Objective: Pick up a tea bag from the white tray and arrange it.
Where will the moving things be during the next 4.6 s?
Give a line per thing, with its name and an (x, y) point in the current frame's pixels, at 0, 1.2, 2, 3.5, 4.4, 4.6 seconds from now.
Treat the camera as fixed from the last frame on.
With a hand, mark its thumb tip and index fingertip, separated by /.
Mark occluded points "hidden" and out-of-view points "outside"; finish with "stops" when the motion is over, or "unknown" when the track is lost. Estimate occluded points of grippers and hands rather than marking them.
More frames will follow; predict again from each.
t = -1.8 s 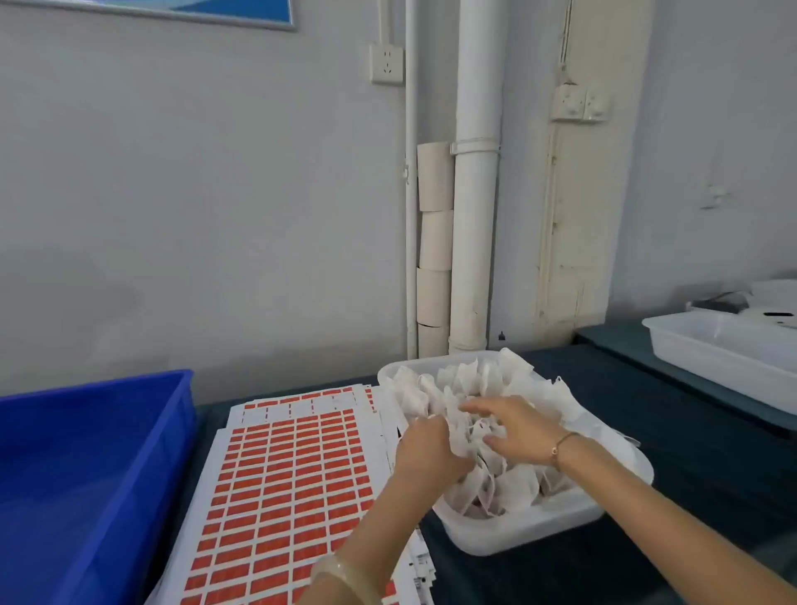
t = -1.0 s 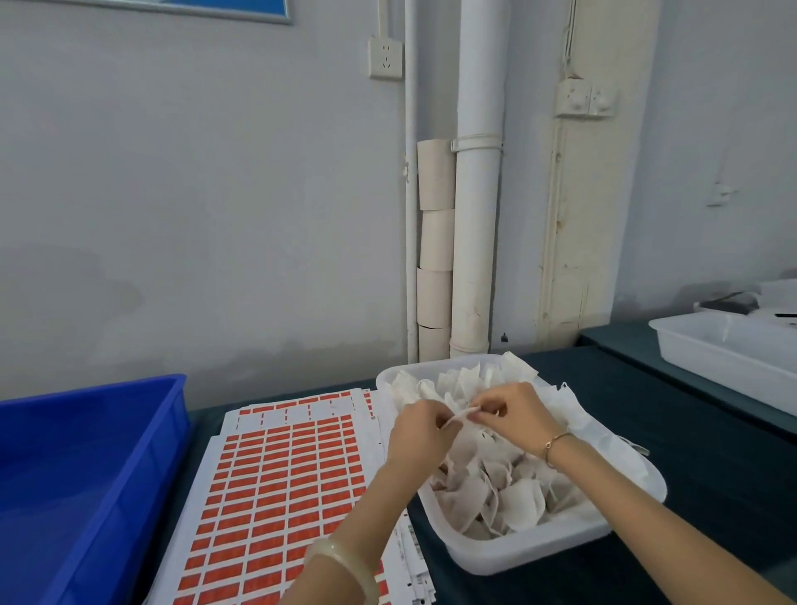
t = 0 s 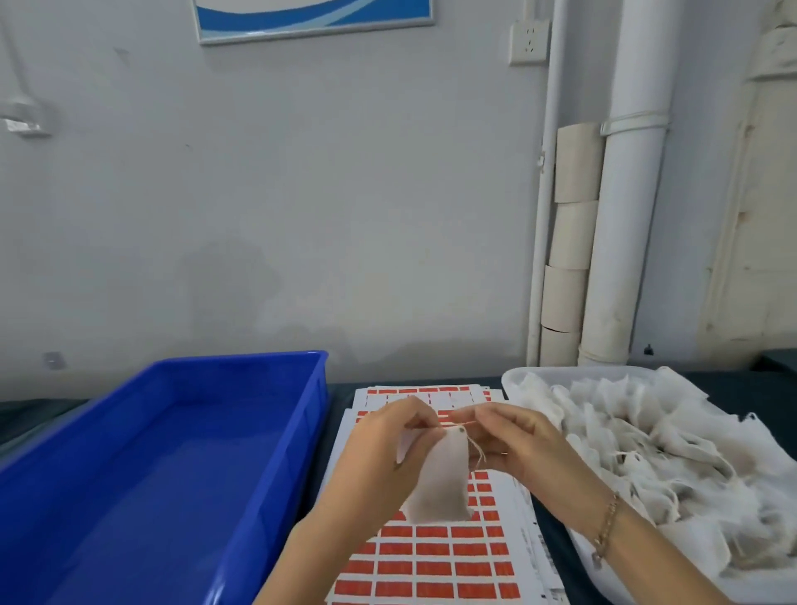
white tea bag with string: (438, 478) (451, 483) (424, 462) (439, 479) (439, 489) (444, 494)
left hand: (448, 428)/(446, 433) (450, 441)/(448, 448) (426, 427)/(448, 443) (436, 448)/(446, 449) (439, 448)/(445, 471) (454, 453)/(455, 459)
right hand: (472, 412)/(448, 415) (449, 440)/(444, 434) (473, 399)/(476, 392) (448, 448)/(457, 441) (447, 474)/(438, 460) (448, 465)/(442, 456)

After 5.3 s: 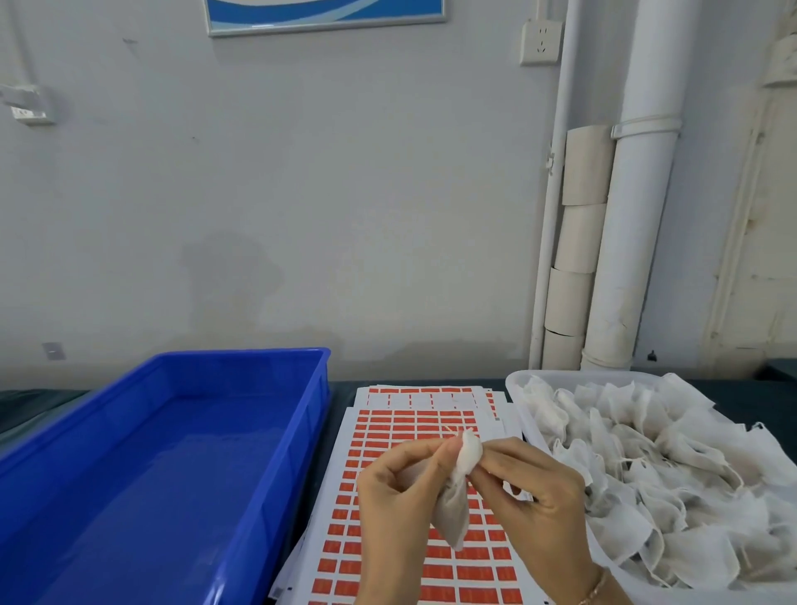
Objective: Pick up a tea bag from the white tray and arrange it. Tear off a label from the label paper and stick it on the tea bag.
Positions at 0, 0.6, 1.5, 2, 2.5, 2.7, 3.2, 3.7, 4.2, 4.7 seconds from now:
white tea bag with string: (455, 494) (451, 492) (428, 507) (392, 555) (393, 592) (412, 594) outside outside hidden hidden
sheet of red labels: (432, 529) (432, 529) (432, 529) (432, 529) (421, 535) (401, 511) (399, 498) (397, 501) (397, 495) (394, 494)
small red label: hidden hidden hidden hidden hidden outside outside outside outside (487, 600)
left hand: (460, 450)/(455, 434) (447, 456)/(451, 454) (443, 440)/(446, 441) (402, 482)/(406, 484) (401, 517)/(405, 520) (421, 525)/(425, 528) (440, 538)/(446, 547) (450, 556)/(463, 543) (502, 595)/(495, 566) (497, 588)/(494, 562)
right hand: (471, 466)/(464, 441) (451, 474)/(449, 459) (450, 422)/(458, 414) (449, 564)/(454, 496) outside outside/(460, 570) outside/(482, 595) (501, 594)/(487, 563) (495, 595)/(506, 564) (492, 591)/(487, 575)

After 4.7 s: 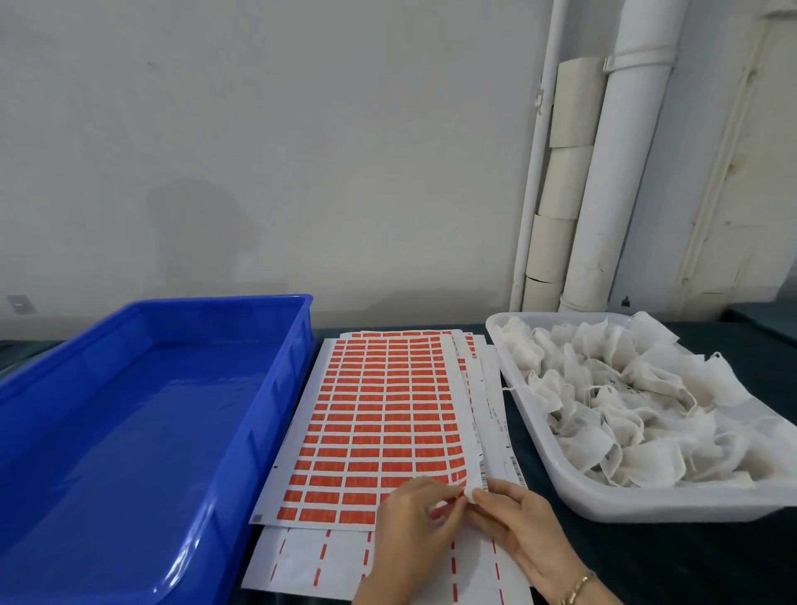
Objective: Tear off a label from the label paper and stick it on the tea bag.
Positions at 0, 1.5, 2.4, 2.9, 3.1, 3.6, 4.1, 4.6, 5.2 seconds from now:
white tea bag with string: hidden (412, 531) (405, 508) (407, 501) (407, 502) (404, 509) (402, 511) (396, 519) (395, 522)
small red label: (462, 496) (454, 475) (450, 417) (436, 442) (436, 443) (437, 446) (432, 447) stops
left hand: (472, 497)/(471, 476) (431, 461)/(441, 455) (433, 463)/(432, 465) (439, 446)/(436, 452) (438, 445)/(434, 452) (444, 446)/(431, 455) (438, 447)/(432, 454) (437, 443)/(441, 451) (431, 455)/(438, 465)
right hand: (468, 499)/(464, 488) (447, 477)/(453, 458) (448, 417)/(451, 409) (428, 436)/(429, 431) (427, 435)/(430, 432) (429, 440)/(429, 439) (440, 448)/(429, 444) (432, 450)/(430, 441) (439, 449)/(428, 442)

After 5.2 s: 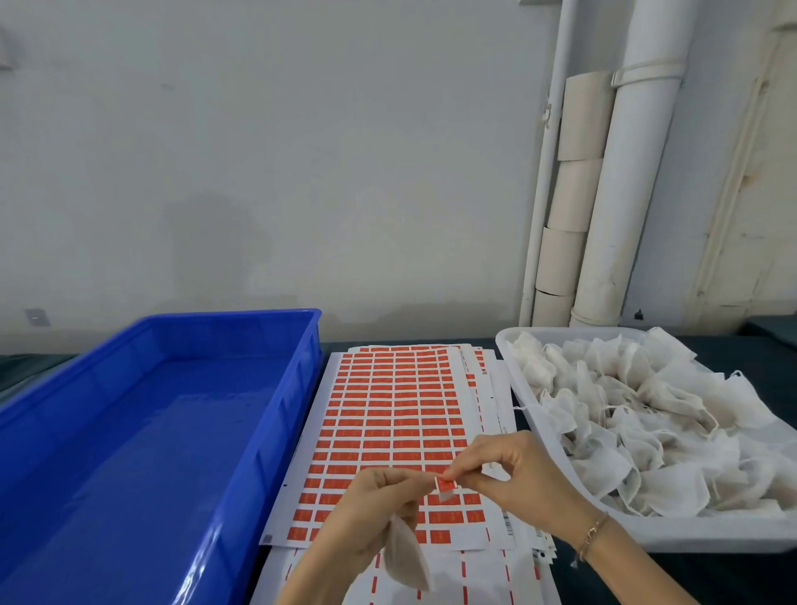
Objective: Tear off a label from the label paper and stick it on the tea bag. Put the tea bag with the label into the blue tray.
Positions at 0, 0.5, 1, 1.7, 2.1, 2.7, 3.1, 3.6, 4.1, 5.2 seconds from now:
white tea bag with string: (405, 553) (397, 545) (368, 516) (113, 588) outside hidden hidden hidden hidden hidden
white tea bag with string: hidden hidden hidden hidden hidden hidden (571, 409) (584, 368) (492, 408) (440, 450)
small red label: (445, 486) (435, 476) (400, 422) hidden hidden hidden hidden hidden hidden hidden
left hand: (442, 479)/(449, 491) (431, 463)/(434, 473) (384, 463)/(389, 434) (134, 540)/(128, 538) (240, 451)/(263, 432) (572, 373)/(584, 360) (561, 390)/(556, 390) (581, 331)/(568, 336) (486, 373)/(481, 377) (434, 423)/(429, 410)
right hand: (450, 473)/(438, 466) (447, 467)/(438, 454) (400, 411)/(397, 406) (128, 546)/(127, 523) (249, 460)/(224, 436) (612, 394)/(603, 381) (563, 394)/(588, 412) (592, 343)/(597, 339) (492, 366)/(489, 356) (446, 417)/(431, 407)

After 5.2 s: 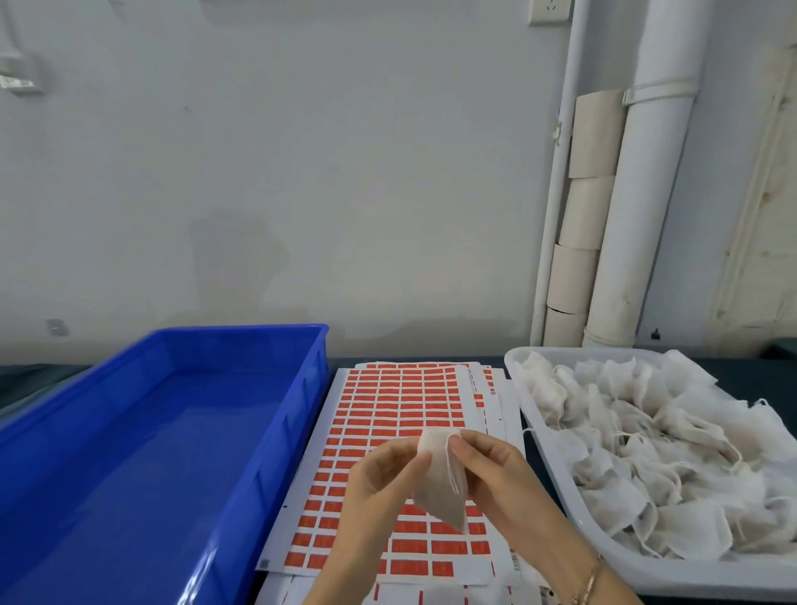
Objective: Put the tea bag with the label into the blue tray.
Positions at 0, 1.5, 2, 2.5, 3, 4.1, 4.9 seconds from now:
white tea bag with string: (441, 478) (423, 497) (429, 507) (407, 462) (426, 448) (432, 481) (435, 478)
left hand: (434, 449)/(431, 435) (425, 441)/(429, 444) (433, 445)/(439, 458) (422, 435)/(427, 417) (433, 433)/(449, 433) (428, 447)/(438, 451) (428, 440)/(443, 445)
right hand: (447, 444)/(433, 431) (428, 433)/(427, 426) (449, 399)/(451, 394) (469, 451)/(472, 445) (429, 447)/(425, 449) (440, 451)/(443, 449) (441, 452)/(437, 443)

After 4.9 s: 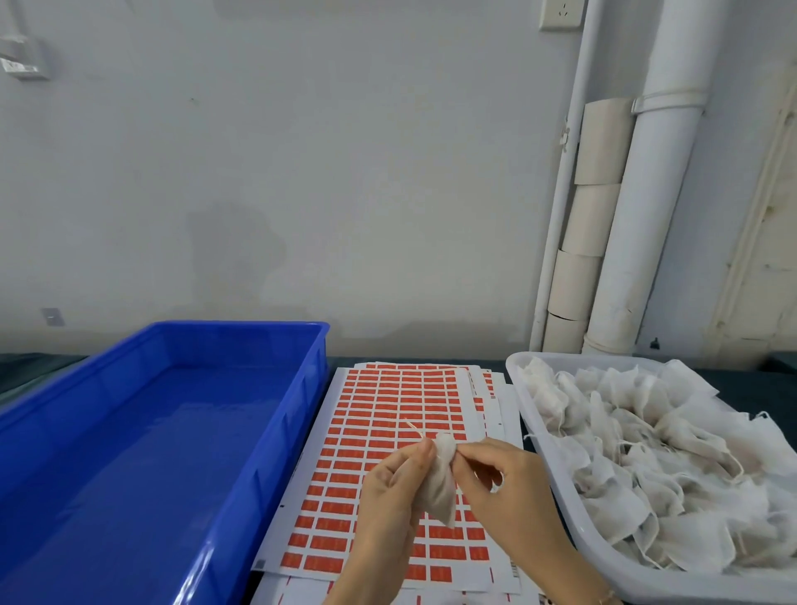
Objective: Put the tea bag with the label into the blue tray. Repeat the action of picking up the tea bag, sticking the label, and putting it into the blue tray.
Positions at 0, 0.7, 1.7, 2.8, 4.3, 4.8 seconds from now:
white tea bag with string: (438, 483) (437, 489) (446, 494) (405, 580) stops
left hand: (433, 444)/(448, 449) (441, 449)/(440, 447) (447, 438)/(451, 436) (406, 522)/(409, 545) (404, 527)/(409, 537) (402, 527)/(407, 535)
right hand: (444, 456)/(441, 447) (446, 472)/(445, 450) (439, 433)/(443, 428) (441, 546)/(444, 541) (452, 590)/(444, 582) (450, 581)/(441, 574)

